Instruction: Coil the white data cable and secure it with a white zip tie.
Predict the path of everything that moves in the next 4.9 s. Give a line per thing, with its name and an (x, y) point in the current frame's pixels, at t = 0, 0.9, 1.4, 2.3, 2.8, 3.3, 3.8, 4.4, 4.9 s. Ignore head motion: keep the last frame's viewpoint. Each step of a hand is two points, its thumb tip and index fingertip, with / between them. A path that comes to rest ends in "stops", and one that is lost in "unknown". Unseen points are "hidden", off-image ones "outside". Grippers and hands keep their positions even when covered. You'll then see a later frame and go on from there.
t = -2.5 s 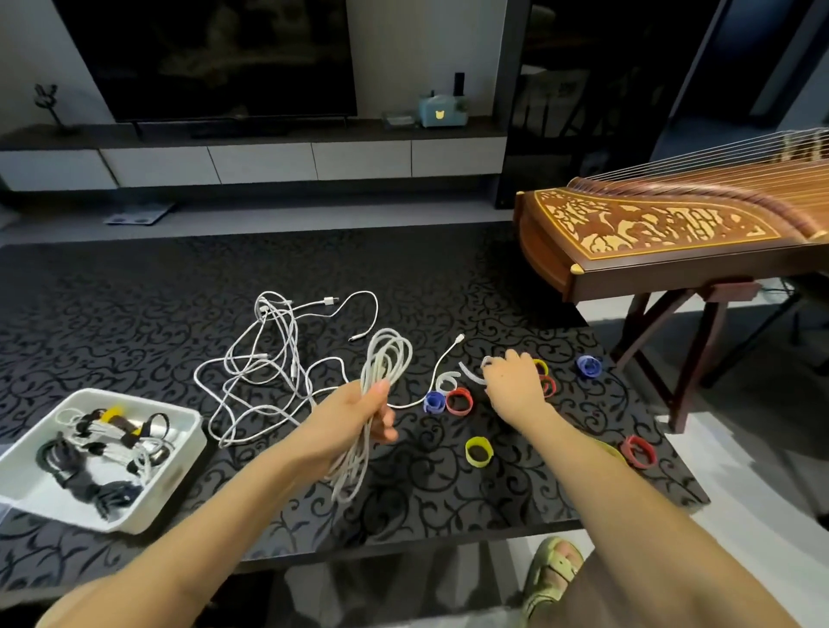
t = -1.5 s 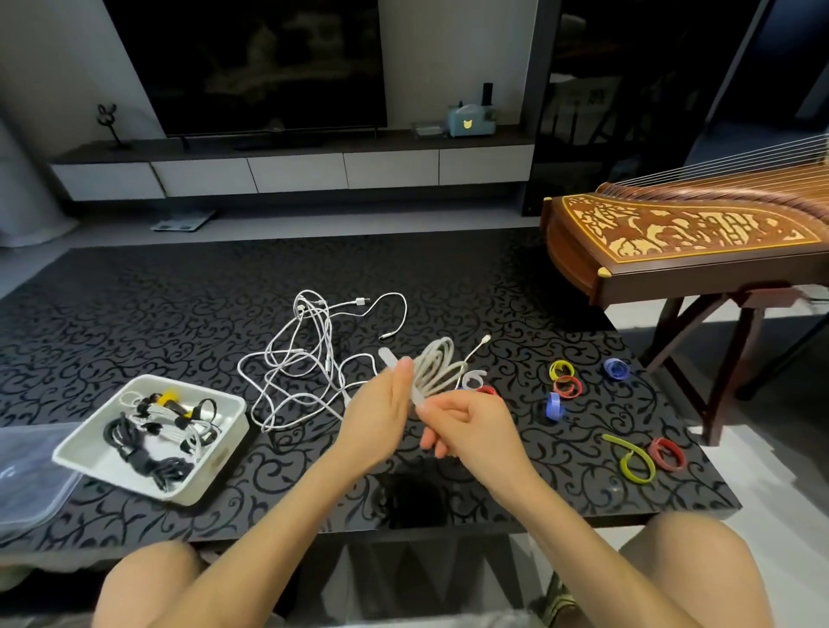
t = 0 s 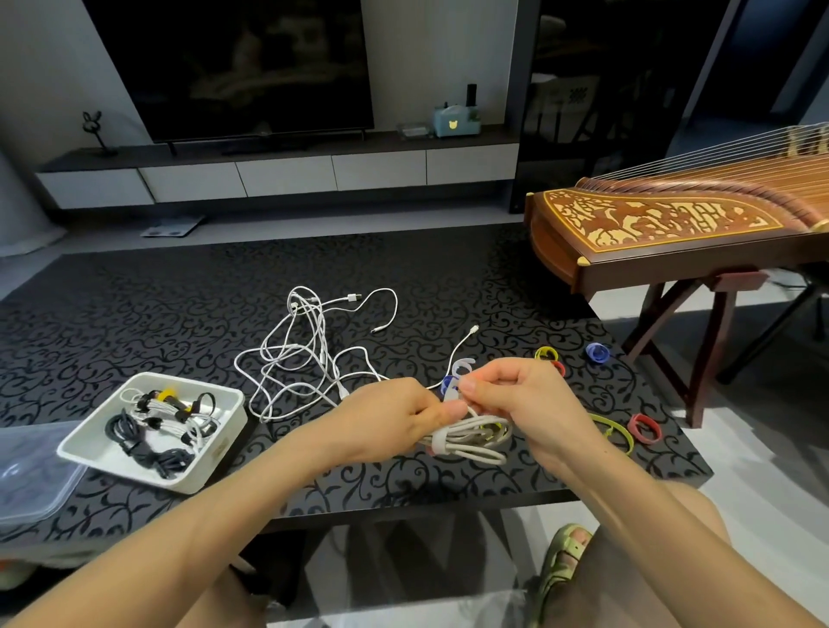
coiled off-white data cable: (453, 438) (446, 441) (446, 432) (454, 412) (460, 413) (462, 413) (471, 432) (468, 438) (468, 441)
white strap tie: (443, 435) (446, 432) (457, 399) (447, 409) (450, 406) (453, 409) (458, 428) (455, 435) (454, 439)
left hand: (469, 405)/(409, 434) (463, 405)/(434, 426) (451, 396)/(428, 408) (454, 368)/(445, 409) (459, 377)/(447, 385) (456, 378)/(462, 397) (464, 393)/(455, 423) (460, 398)/(443, 434) (463, 399)/(440, 430)
right hand: (454, 382)/(457, 395) (460, 371)/(459, 396) (465, 364)/(464, 383) (459, 382)/(463, 397) (452, 371)/(445, 387) (481, 375)/(461, 358) (476, 374)/(470, 348) (474, 372)/(461, 358) (461, 401)/(459, 410)

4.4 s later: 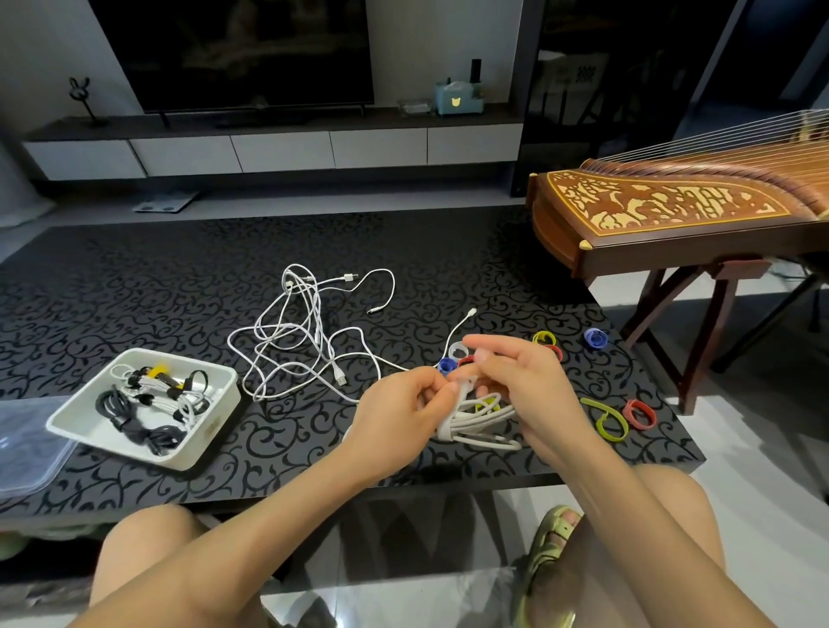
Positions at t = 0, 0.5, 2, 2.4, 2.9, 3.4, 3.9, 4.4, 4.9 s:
coiled off-white data cable: (464, 420) (464, 423) (446, 386) (426, 404) (415, 394) (431, 387) (451, 384) (471, 383) (473, 351)
white strap tie: (451, 417) (449, 421) (460, 368) (453, 386) (436, 365) (443, 369) (458, 363) (475, 355) (474, 325)
left hand: (457, 380)/(439, 415) (460, 380)/(436, 412) (448, 351)/(446, 375) (448, 389)/(444, 376) (439, 373)/(440, 374) (455, 373)/(446, 364) (450, 344)/(450, 361) (462, 345)/(468, 356) (465, 315)/(473, 329)
right hand: (472, 354)/(459, 339) (458, 383)/(456, 392) (479, 339)/(481, 344) (485, 409)/(494, 403) (477, 380)/(461, 382) (448, 367)/(430, 371) (451, 348)/(438, 346) (454, 338)/(451, 347) (483, 308)/(475, 320)

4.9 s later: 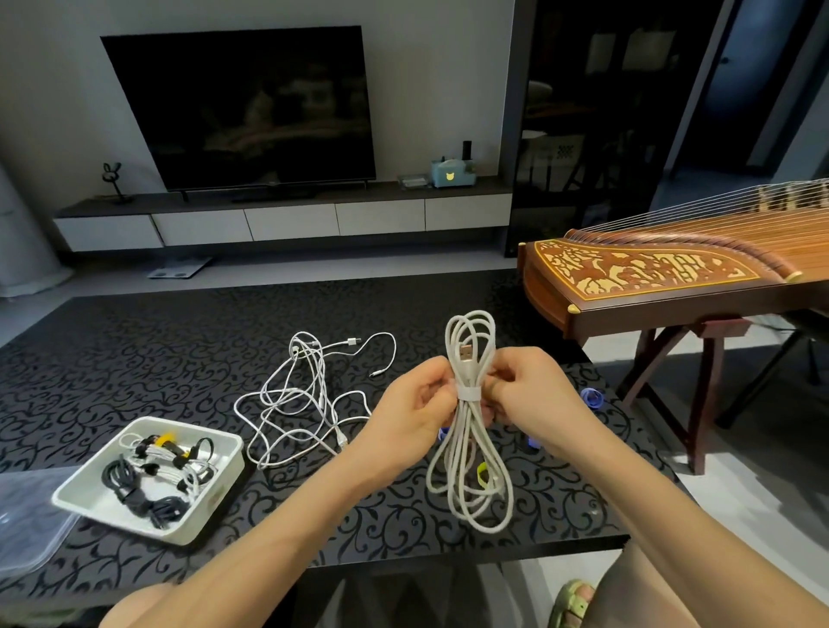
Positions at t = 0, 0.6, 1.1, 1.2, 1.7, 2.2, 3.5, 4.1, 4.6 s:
coiled off-white data cable: (469, 417) (455, 402) (446, 394) (452, 391) (453, 394) (434, 380) (433, 394) (366, 408) (368, 396)
white strap tie: (469, 392) (453, 372) (453, 389) (455, 384) (460, 378) (449, 359) (454, 399) (374, 426) (378, 411)
white strap tie: hidden hidden (457, 411) (457, 411) (457, 411) (457, 411) (457, 411) (457, 411) (454, 367)
left hand: (460, 383)/(467, 397) (453, 379)/(460, 388) (444, 389)/(443, 404) (444, 390)/(441, 401) (464, 384)/(453, 404) (439, 359)/(455, 379) (420, 444)/(415, 388) (377, 363)/(373, 368) (383, 362)/(375, 369)
right hand: (476, 375)/(470, 387) (463, 370)/(470, 389) (477, 395)/(479, 432) (471, 396)/(470, 424) (537, 312)/(511, 335) (455, 369)/(444, 377) (456, 403)/(453, 409) (470, 411)/(466, 425) (460, 379)/(467, 394)

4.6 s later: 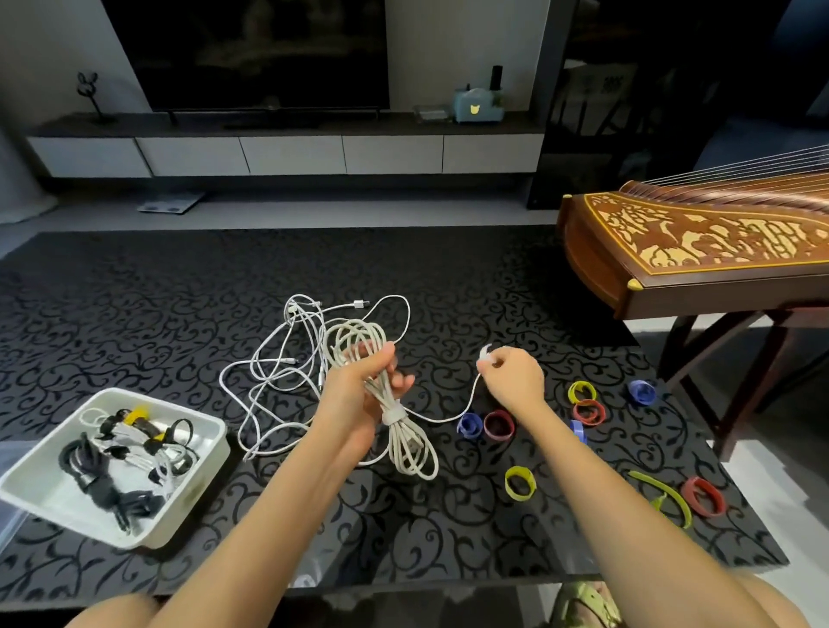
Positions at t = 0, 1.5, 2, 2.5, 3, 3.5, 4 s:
coiled off-white data cable: (381, 392) (457, 440) (457, 438) (481, 424) (516, 491) (527, 501) (522, 499)
white strap tie: (487, 354) (459, 429) (496, 428) (491, 436) (552, 450) (576, 470) (579, 475)
left hand: (401, 349)/(391, 359) (463, 449)/(481, 408) (466, 386)/(465, 423) (466, 370)/(475, 394) (534, 443)/(523, 468) (549, 446)/(564, 473) (547, 445)/(557, 478)
right hand: (489, 363)/(497, 383) (453, 413)/(447, 421) (472, 424)/(493, 437) (503, 472)/(511, 473) (541, 479)/(509, 471) (563, 424)/(554, 443) (584, 419)/(560, 418)

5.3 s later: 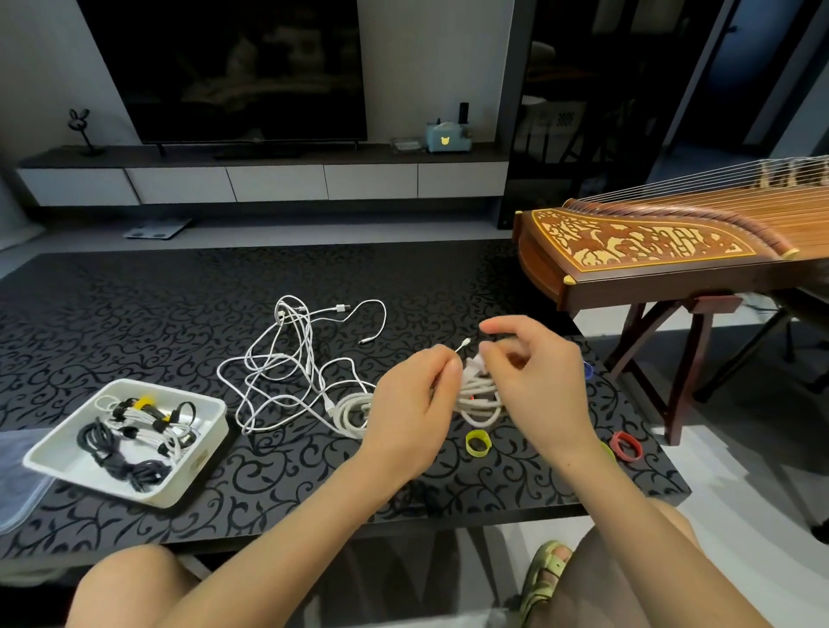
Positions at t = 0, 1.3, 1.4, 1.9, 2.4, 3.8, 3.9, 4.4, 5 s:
coiled off-white data cable: (464, 395) (469, 418) (469, 416) (481, 409) (496, 383) (451, 345) (443, 342) (451, 304) (433, 370)
white strap tie: hidden (444, 445) (446, 446) (463, 435) (483, 408) (441, 357) (434, 356) (428, 370) (419, 389)
white strap tie: (473, 369) (485, 397) (479, 391) (493, 378) (502, 348) (469, 315) (465, 315) (453, 301) (454, 335)
left hand: (456, 358)/(453, 390) (486, 359)/(493, 382) (501, 360)/(495, 375) (481, 354)/(491, 369) (500, 345)/(514, 354) (452, 306)/(465, 313) (445, 307)/(456, 311) (447, 308)/(439, 324) (451, 342)/(438, 357)
right hand: (482, 342)/(477, 326) (489, 382)/(479, 375) (502, 387)/(481, 378) (521, 348)/(521, 363) (535, 319)/(539, 329) (506, 308)/(507, 323) (509, 312)/(508, 332) (465, 299)/(455, 326) (548, 315)/(528, 312)

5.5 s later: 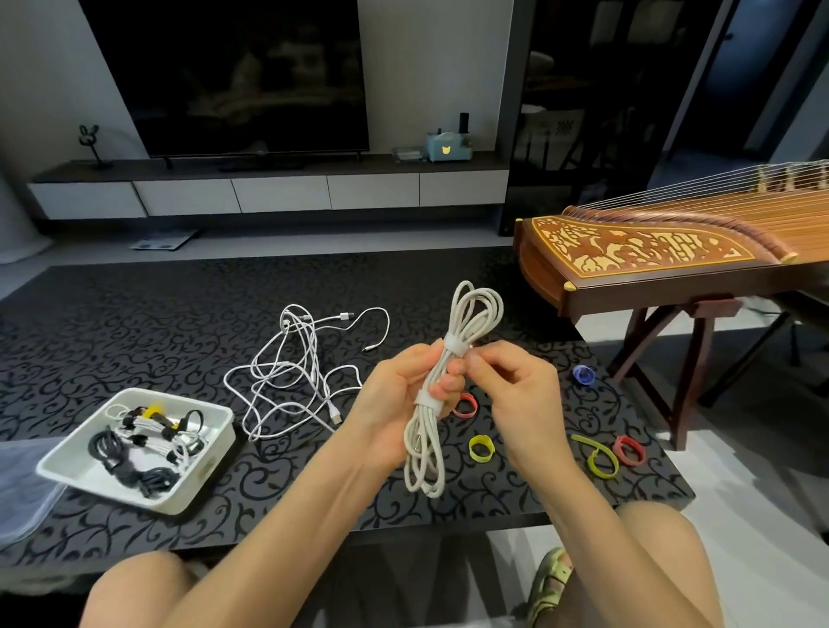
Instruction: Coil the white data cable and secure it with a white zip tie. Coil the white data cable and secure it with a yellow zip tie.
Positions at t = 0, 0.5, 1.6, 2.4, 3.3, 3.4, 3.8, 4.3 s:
coiled off-white data cable: (440, 375) (461, 348) (126, 438) (123, 422) stops
white strap tie: (429, 401) hidden hidden (163, 444) hidden hidden hidden hidden
white data cable: (289, 382) (289, 382) (289, 382) (291, 384) (253, 28) (288, 74) (343, 199) (281, 233)
left hand: (448, 348)/(460, 347) (452, 358)/(445, 375) (153, 432)/(158, 442) (315, 405)/(302, 416) (189, 25)/(201, 34) (260, 105)/(245, 95) (294, 200)/(333, 240) (232, 171)/(253, 218)
right hand: (465, 353)/(453, 362) (450, 334)/(446, 380) (299, 417)/(290, 432) (339, 443)/(344, 417) outside/(305, 24) (330, 55)/(327, 76) (380, 192)/(370, 193) (291, 267)/(272, 285)

